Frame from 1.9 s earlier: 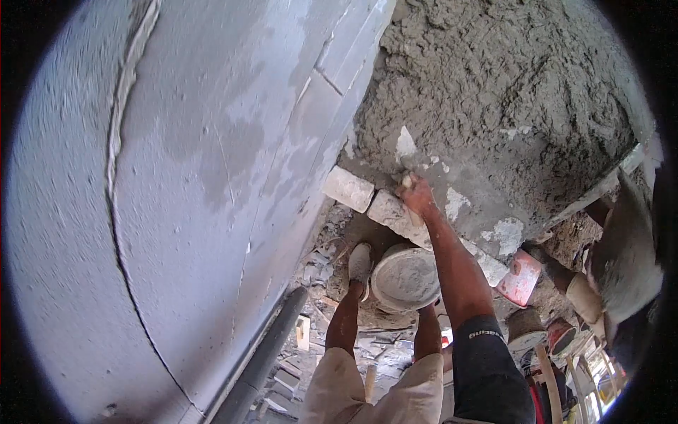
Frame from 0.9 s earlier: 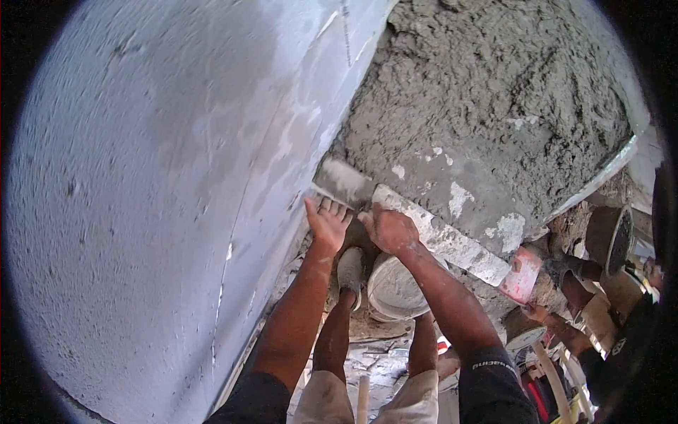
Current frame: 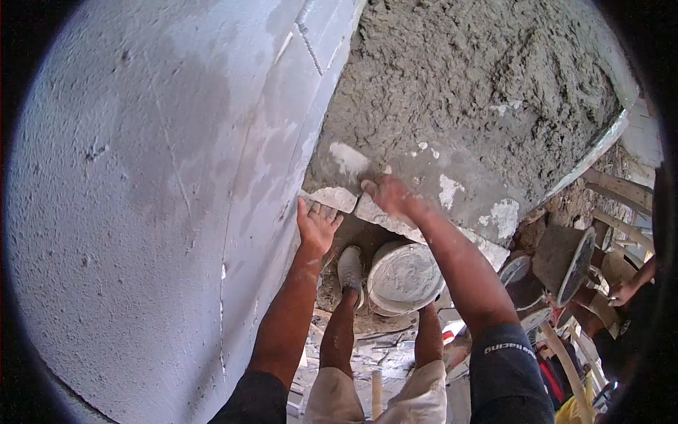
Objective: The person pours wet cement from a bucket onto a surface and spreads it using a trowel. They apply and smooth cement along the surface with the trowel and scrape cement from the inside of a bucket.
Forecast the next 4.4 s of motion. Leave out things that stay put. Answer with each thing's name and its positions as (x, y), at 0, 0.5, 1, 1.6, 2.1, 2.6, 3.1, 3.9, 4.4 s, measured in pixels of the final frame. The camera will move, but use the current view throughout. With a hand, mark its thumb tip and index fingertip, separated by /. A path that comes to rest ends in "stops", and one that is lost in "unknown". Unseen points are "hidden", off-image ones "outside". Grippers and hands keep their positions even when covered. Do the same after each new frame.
metal trowel with wooden handle: (350, 166) (485, 82) (439, 30) (409, 176) (368, 99) (559, 146) (530, 100) (545, 131) (572, 55)
right hand: (366, 183)/(378, 186) (497, 103)/(487, 125) (459, 47)/(456, 60) (422, 194)/(430, 194) (363, 122)/(368, 130) (546, 187)/(558, 175) (546, 138)/(549, 131) (559, 172)/(562, 163) (571, 98)/(574, 92)

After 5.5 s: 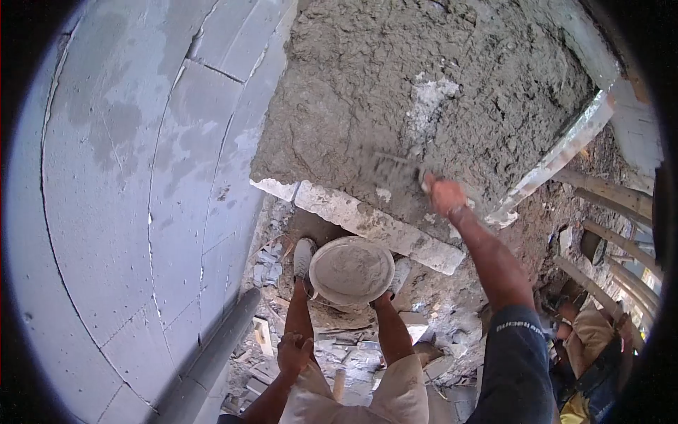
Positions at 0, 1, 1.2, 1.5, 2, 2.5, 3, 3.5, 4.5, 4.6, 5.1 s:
metal trowel with wooden handle: (396, 167) (360, 182) (334, 179) (313, 185) (338, 211) (275, 189) (276, 158) (335, 190) (294, 150) (301, 119) (261, 193)
left hand: (311, 342)/(299, 338) (280, 198)/(296, 201) (276, 197)/(296, 199) unknown
right hand: (432, 191)/(433, 181) (344, 221)/(355, 214) (333, 218)/(344, 210) (332, 216)/(336, 209) (316, 247)/(323, 243) (260, 216)/(275, 220) (265, 179)/(270, 188) (328, 208)/(312, 221) (288, 171)/(299, 175) (295, 134)/(299, 148) (248, 215)/(261, 222)

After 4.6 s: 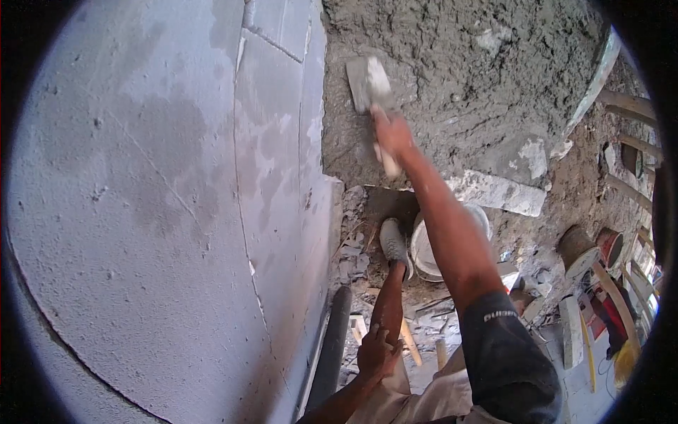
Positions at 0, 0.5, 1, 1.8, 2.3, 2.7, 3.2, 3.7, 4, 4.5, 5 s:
metal trowel with wooden handle: (371, 92) (345, 186) (382, 152) (358, 173) (351, 205) (422, 194) (386, 180) (388, 186) (342, 189) (352, 187) (401, 175)
right hand: (374, 110)/(376, 125) (340, 215)/(353, 218) (381, 183)/(388, 188) (361, 210)/(371, 210) (376, 230)/(383, 219) (442, 225)/(449, 217) (414, 204)/(415, 192) (381, 210)/(376, 220) (339, 213)/(349, 214) (350, 210)/(360, 214) (393, 207)/(396, 209)

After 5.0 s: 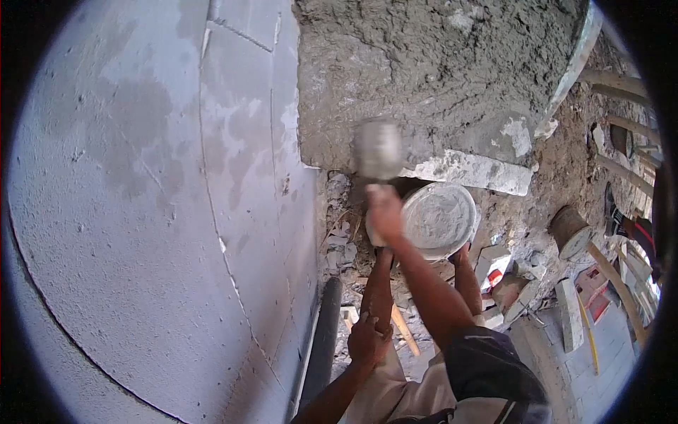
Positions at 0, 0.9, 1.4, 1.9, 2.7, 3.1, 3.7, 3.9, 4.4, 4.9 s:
metal trowel with wooden handle: (378, 157) (368, 185) (376, 171) (327, 180) (337, 161) (437, 148) (465, 157) (396, 185) (474, 152) (377, 169)
left hand: (389, 330)/(374, 319) (403, 330)/(385, 321) (426, 325)/(405, 319) (434, 320)/(412, 315) (421, 325)/(403, 319) (409, 324)/(392, 317) (403, 326)/(388, 317) (405, 326)/(389, 315) (408, 326)/(393, 316) (410, 324)/(395, 315)
right hand: (371, 188)/(376, 191) (396, 206)/(403, 192) (402, 183)/(407, 169) (352, 188)/(363, 173) (350, 187)/(356, 192) (433, 184)/(429, 185) (459, 188)/(455, 196) (417, 212)/(423, 205) (482, 177)/(473, 192) (389, 199)/(394, 197)

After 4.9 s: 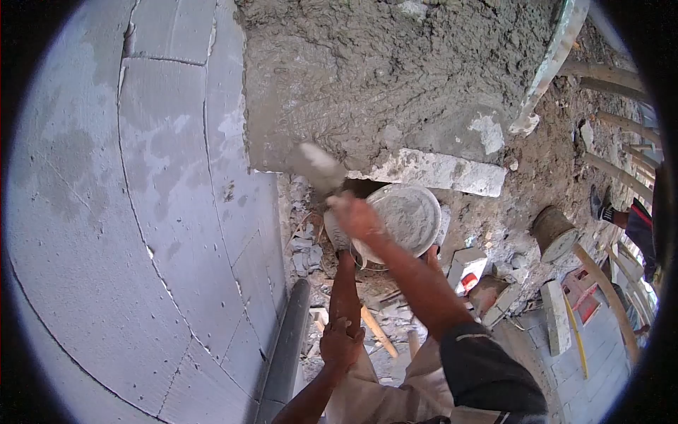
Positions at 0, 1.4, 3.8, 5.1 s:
metal trowel with wooden handle: (321, 173) (383, 147) outside hidden
right hand: (331, 204)/(341, 201) (375, 182)/(371, 183) outside unknown

